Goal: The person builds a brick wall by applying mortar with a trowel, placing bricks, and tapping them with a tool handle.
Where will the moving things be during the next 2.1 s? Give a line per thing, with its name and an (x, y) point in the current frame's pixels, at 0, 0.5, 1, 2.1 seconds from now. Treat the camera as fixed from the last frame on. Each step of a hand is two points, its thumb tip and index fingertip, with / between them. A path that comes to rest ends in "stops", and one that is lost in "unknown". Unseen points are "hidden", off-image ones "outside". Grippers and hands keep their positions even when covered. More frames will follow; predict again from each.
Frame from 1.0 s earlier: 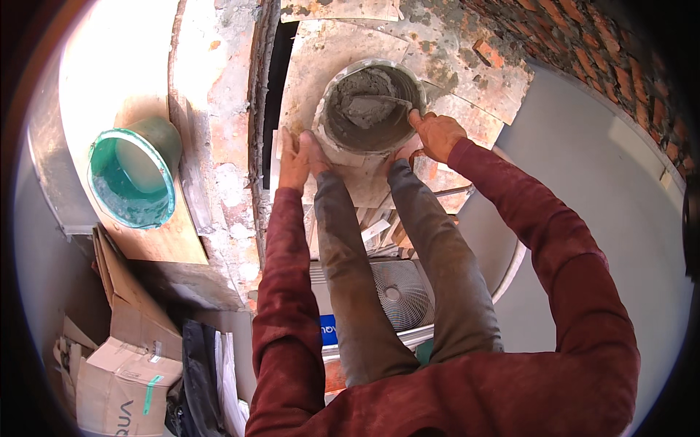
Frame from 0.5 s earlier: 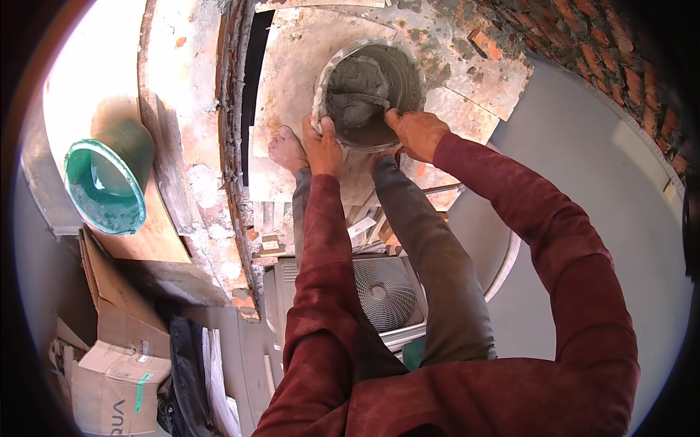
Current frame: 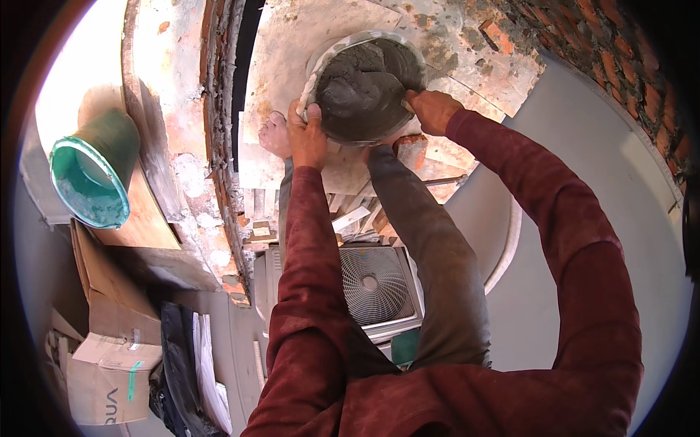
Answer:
white mortar bucket: (364, 88) (367, 82) (383, 73) (390, 72)
wooden-handled trowel: (392, 96) (377, 96) (400, 92) (422, 77)
left hand: (313, 104)/(310, 101) (310, 105)/(311, 105) (337, 92)/(338, 96) (351, 82)/(343, 74)
right hand: (422, 115)/(418, 102) (390, 106)/(375, 111) (405, 115)/(410, 107) (440, 92)/(437, 85)

